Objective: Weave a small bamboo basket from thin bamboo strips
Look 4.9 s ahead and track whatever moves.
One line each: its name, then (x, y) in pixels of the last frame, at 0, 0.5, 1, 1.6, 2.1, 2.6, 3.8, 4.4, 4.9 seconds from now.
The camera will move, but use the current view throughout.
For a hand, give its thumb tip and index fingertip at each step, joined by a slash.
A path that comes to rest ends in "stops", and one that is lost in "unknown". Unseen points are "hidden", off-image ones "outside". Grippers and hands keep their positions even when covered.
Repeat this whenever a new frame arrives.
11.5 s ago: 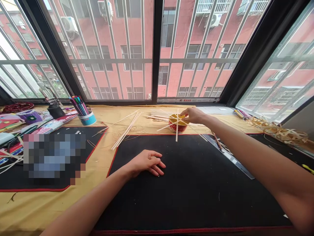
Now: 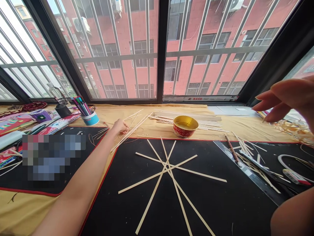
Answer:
thin bamboo strip: (123, 121) (125, 125) (152, 152) (157, 174) (159, 175) (159, 176) (199, 124) (194, 121) (151, 117)
left hand: (132, 127)/(130, 126) (128, 121)/(126, 121) (165, 145)/(161, 148) (160, 175)/(153, 179) (147, 178)/(140, 177) (146, 180)/(140, 177) (115, 137)/(116, 139) (154, 136)/(155, 134) (154, 138)/(154, 134)

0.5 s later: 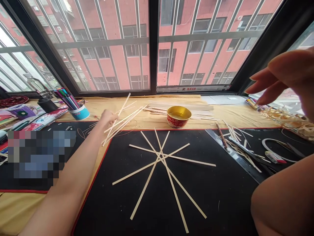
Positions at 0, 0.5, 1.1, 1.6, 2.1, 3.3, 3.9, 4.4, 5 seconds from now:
thin bamboo strip: (116, 119) (143, 144) (149, 165) (151, 165) (152, 166) (190, 114) (186, 111) (143, 108) (152, 117)
left hand: (120, 114)/(117, 115) (156, 136)/(152, 139) (153, 166)/(146, 170) (139, 170)/(133, 169) (138, 171)/(133, 169) (106, 131)/(108, 133) (148, 128)/(148, 127) (147, 131)/(147, 127) (140, 114)/(142, 115)

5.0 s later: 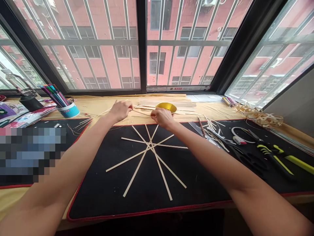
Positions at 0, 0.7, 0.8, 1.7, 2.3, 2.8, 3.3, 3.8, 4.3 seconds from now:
thin bamboo strip: (142, 113) (159, 108) (164, 109) (160, 109) (167, 100) (166, 92) (166, 91) (167, 107) (158, 108)
left hand: (131, 110)/(133, 111) (142, 103)/(143, 106) (150, 103)/(150, 107) (163, 98)/(162, 95) (163, 108)/(161, 107) (170, 109)/(169, 106) (173, 108)/(171, 107) (154, 101)/(153, 101) (160, 79)/(157, 80)
right hand: (153, 117)/(152, 118) (180, 103)/(178, 104) (182, 104)/(179, 105) (169, 107)/(169, 104) (179, 93)/(177, 89) (172, 77)/(171, 72) (180, 76)/(179, 74) (187, 89)/(184, 87) (169, 108)/(171, 100)

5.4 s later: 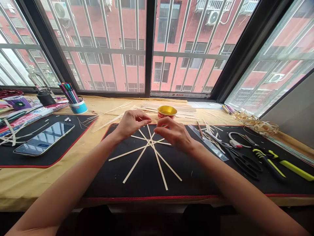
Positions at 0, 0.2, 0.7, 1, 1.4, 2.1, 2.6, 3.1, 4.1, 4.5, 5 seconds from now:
thin bamboo strip: (154, 121) (154, 121) (156, 124) (160, 122) (158, 123) (159, 120) (160, 124) (161, 127) (161, 125) (160, 125) (152, 135)
left hand: (153, 122)/(153, 122) (152, 126)/(153, 127) (151, 133)/(160, 122) (156, 134)/(163, 123) (156, 135)/(156, 137) (153, 133)/(157, 135) (154, 136)/(156, 139) (154, 138)/(157, 140) (152, 136)/(153, 140) (155, 137)/(159, 133) (148, 144)/(149, 148)
right hand: (159, 130)/(155, 132) (159, 133)/(151, 133) (157, 136)/(155, 134) (161, 132)/(158, 133) (157, 135)/(160, 136) (161, 135)/(157, 136) (162, 138)/(159, 139) (162, 139)/(157, 140) (163, 136)/(156, 137) (162, 136)/(159, 138) (154, 145)/(156, 148)

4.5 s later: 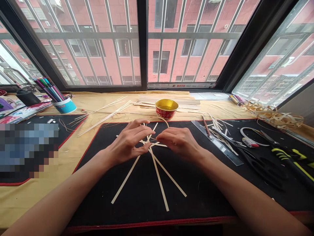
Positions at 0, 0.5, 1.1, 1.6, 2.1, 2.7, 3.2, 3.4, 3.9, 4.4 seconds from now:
thin bamboo strip: (158, 126) (148, 139) (146, 141) (148, 138) (147, 140) (147, 140) (149, 138) (148, 138) (145, 138) (146, 140)
left hand: (150, 142)/(156, 137) (142, 151)/(144, 155) (140, 152)/(145, 157) (141, 153)/(145, 153) (139, 152)/(143, 154) (138, 151)/(142, 153) (138, 152)/(141, 152) (142, 154)/(144, 151) (139, 153)/(144, 156) (140, 154)/(146, 155)
right hand: (160, 139)/(157, 141) (151, 151)/(154, 154) (156, 151)/(154, 156) (158, 147)/(155, 154) (156, 151)/(153, 154) (156, 147)/(156, 152) (157, 144)/(155, 148) (154, 147)/(153, 151) (151, 151)/(148, 151) (151, 151)/(150, 155)

